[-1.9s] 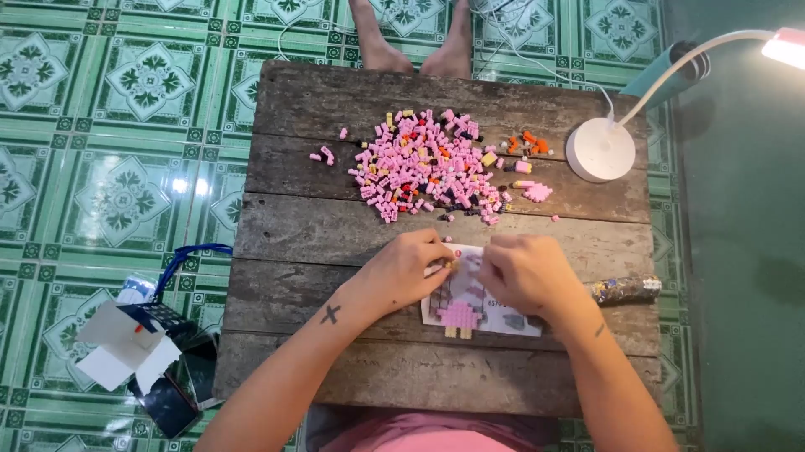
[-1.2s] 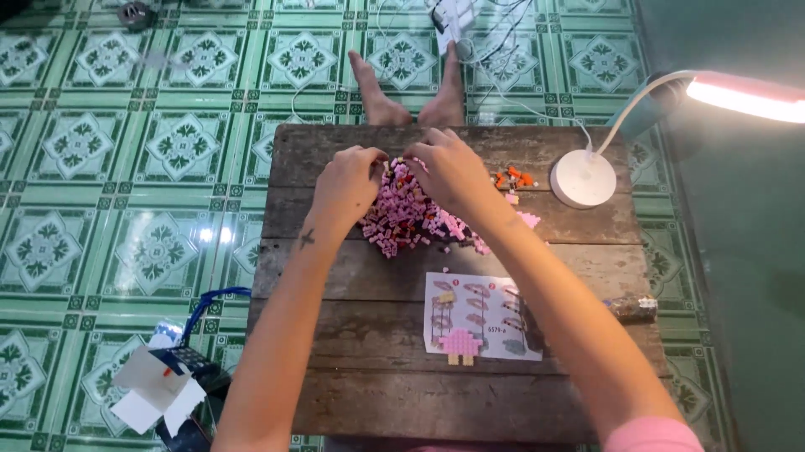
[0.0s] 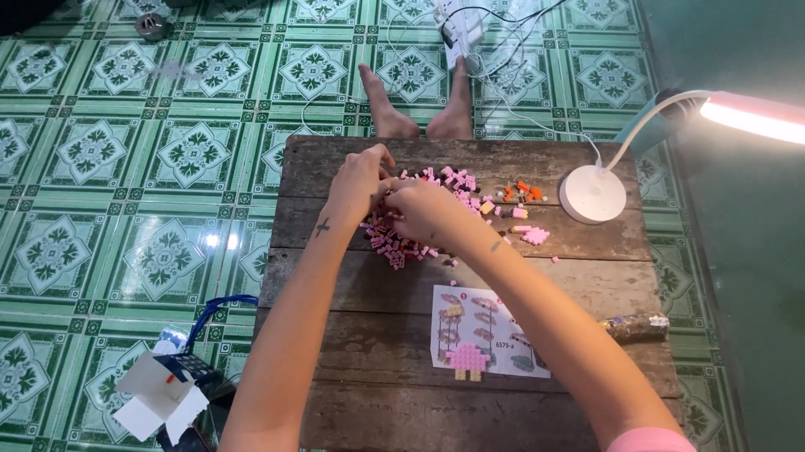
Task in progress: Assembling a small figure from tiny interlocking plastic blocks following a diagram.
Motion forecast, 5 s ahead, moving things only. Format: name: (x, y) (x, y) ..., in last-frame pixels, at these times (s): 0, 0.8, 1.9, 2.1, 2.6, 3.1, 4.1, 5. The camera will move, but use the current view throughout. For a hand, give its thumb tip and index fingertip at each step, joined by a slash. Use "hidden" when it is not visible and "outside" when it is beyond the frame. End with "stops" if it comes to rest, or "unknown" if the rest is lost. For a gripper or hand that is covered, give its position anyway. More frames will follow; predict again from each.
small yellow block piece: hidden hidden (471, 278) (473, 279) (474, 282) (474, 282) (464, 260) (471, 265)
left hand: (389, 182)/(387, 168) (395, 231)/(402, 216) (474, 287)/(474, 268) (476, 286)/(473, 269) (474, 291)/(474, 273) (474, 293)/(475, 275) (466, 264)/(470, 253) (473, 272)/(474, 256)
right hand: (394, 219)/(385, 213) (479, 278)/(482, 269) (480, 285)/(480, 271) (481, 285)/(481, 272) (479, 284)/(478, 274) (479, 288)/(480, 276) (485, 286)/(481, 274) (481, 268)/(480, 255)

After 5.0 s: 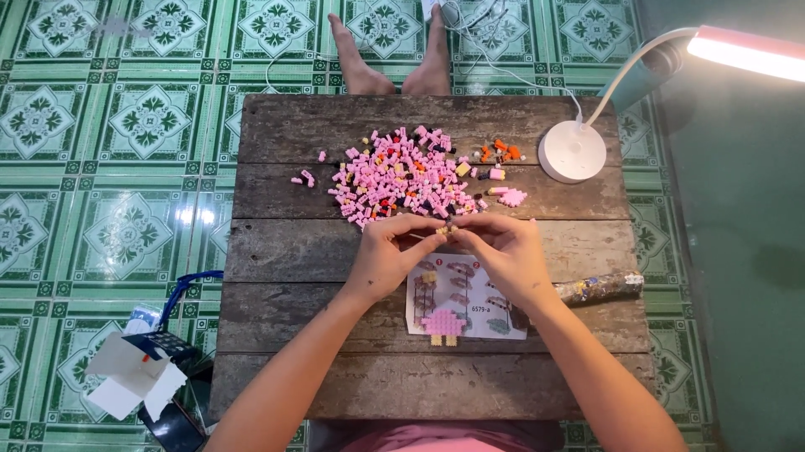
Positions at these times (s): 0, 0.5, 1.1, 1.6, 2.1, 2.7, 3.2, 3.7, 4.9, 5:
pink block figure with yellow feet: (443, 325) (443, 325) (443, 325) (443, 325) (443, 325) (443, 325) (443, 325) (443, 325) (434, 355) (439, 357)
small yellow block piece: (443, 231) (446, 232) (446, 236) (454, 253) (457, 277) (451, 274) stops
left hand: (445, 238)/(446, 222) (446, 240)/(448, 223) (446, 240)/(452, 225) (454, 261)/(455, 250) (410, 308)/(425, 285) (411, 317)/(413, 300) (410, 316)/(412, 300) (409, 316)/(412, 301) (404, 317)/(418, 298) (406, 317)/(419, 302)
right hand: (453, 234)/(452, 220) (453, 236)/(452, 221) (452, 238)/(454, 224) (459, 262)/(463, 250) (459, 277)/(462, 275) (437, 285)/(444, 283) (430, 306)/(433, 304) (426, 309)/(428, 306) (430, 368)/(428, 350) (439, 360)/(439, 341)

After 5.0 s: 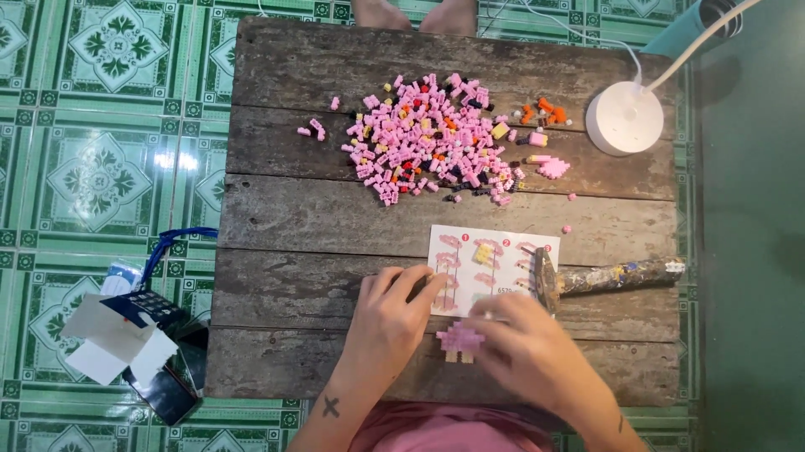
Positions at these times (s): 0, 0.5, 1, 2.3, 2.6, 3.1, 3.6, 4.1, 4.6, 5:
small yellow block piece: (482, 254) (488, 256) hidden (443, 288) (454, 293) (454, 293) (463, 299) stops
left hand: (425, 294)/(443, 279) (426, 295)/(443, 280) (428, 297)/(437, 277) (428, 297)/(435, 278) (426, 299)/(432, 288) (434, 307)/(444, 297) stops
right hand: (463, 344)/(464, 323) (485, 263)/(487, 255) (456, 294)/(456, 285) (453, 278)/(456, 275) (469, 206)/(466, 195) (481, 299)/(489, 291) (475, 305)/(476, 303) stops

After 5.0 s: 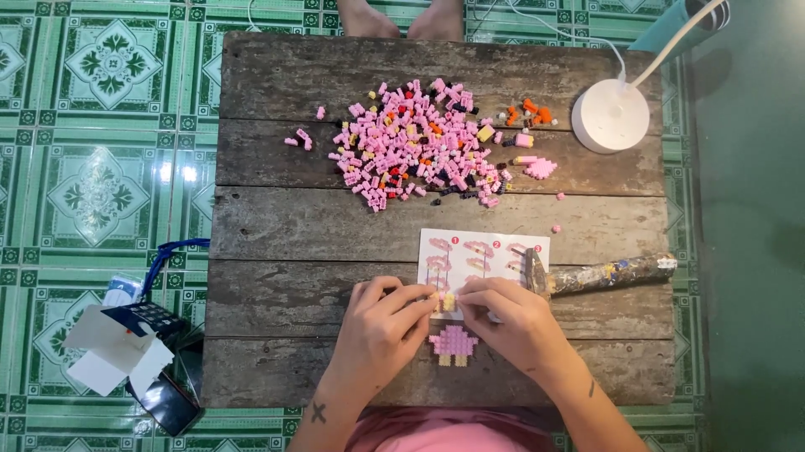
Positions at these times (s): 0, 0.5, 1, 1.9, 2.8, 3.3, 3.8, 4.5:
small yellow block piece: (449, 303) (449, 302) (447, 303) (454, 290) (453, 299) (442, 302) (429, 302) (429, 303)
left hand: (427, 310)/(434, 300) (428, 311)/(433, 301) (428, 316)/(434, 304) (373, 188)/(374, 205) (434, 301)/(437, 292) (426, 297)/(424, 290) (419, 298)/(420, 288) (418, 296)/(424, 289)
right hand: (462, 306)/(465, 304) (464, 305)/(464, 302) (455, 311)/(458, 306) (468, 310)/(463, 292) (453, 312)/(456, 296) (449, 309)/(447, 302) (437, 310)/(438, 301) (437, 309)/(437, 302)

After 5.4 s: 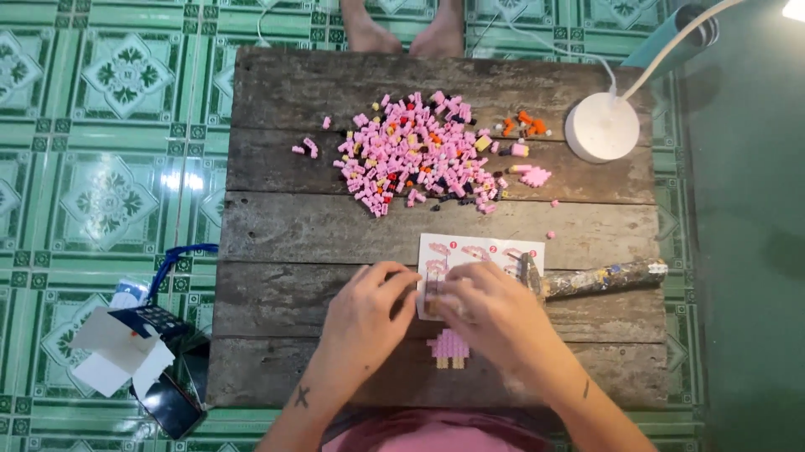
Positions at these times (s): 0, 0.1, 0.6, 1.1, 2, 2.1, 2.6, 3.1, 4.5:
tiny pink block piece: hidden hidden hidden hidden (420, 188) (419, 186) (420, 187) (447, 206) (459, 214)
left hand: (413, 294)/(418, 280) (407, 271)/(409, 255) (404, 204)/(407, 196) (411, 200)/(409, 201) (420, 190)/(431, 181) (420, 187)/(426, 177) (422, 188)/(422, 181) (449, 204)/(451, 195) (456, 221)/(457, 204)
right hand: (437, 305)/(443, 290) (450, 265)/(457, 256) (458, 194)/(461, 185) (446, 168)/(444, 166) (448, 170)/(450, 168) (447, 173)/(452, 171) (443, 171)/(445, 164) (465, 213)/(457, 206) (462, 218)/(463, 204)

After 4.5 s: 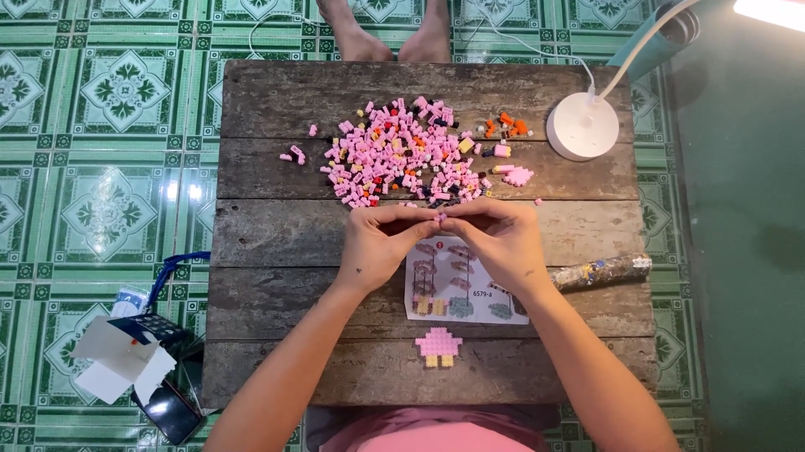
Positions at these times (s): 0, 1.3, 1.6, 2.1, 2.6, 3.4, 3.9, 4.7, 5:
small yellow block piece: (439, 308) (439, 308) (439, 308) (439, 308) (439, 308) (439, 308) (439, 308) (437, 311) (418, 322)
left hand: (438, 225)/(438, 209) (438, 222)/(438, 206) (438, 220)/(438, 205) (437, 220)/(439, 206) (436, 223)/(440, 210) (441, 223)/(441, 209) (442, 224)/(442, 210) (426, 312)/(422, 305) (407, 316)/(406, 307)
right hand: (443, 222)/(443, 208) (441, 221)/(443, 208) (441, 220)/(442, 207) (441, 220)/(442, 208) (441, 220)/(441, 209) (443, 219)/(445, 208) (440, 220)/(444, 209) (459, 286)/(453, 286) (453, 297)/(461, 290)

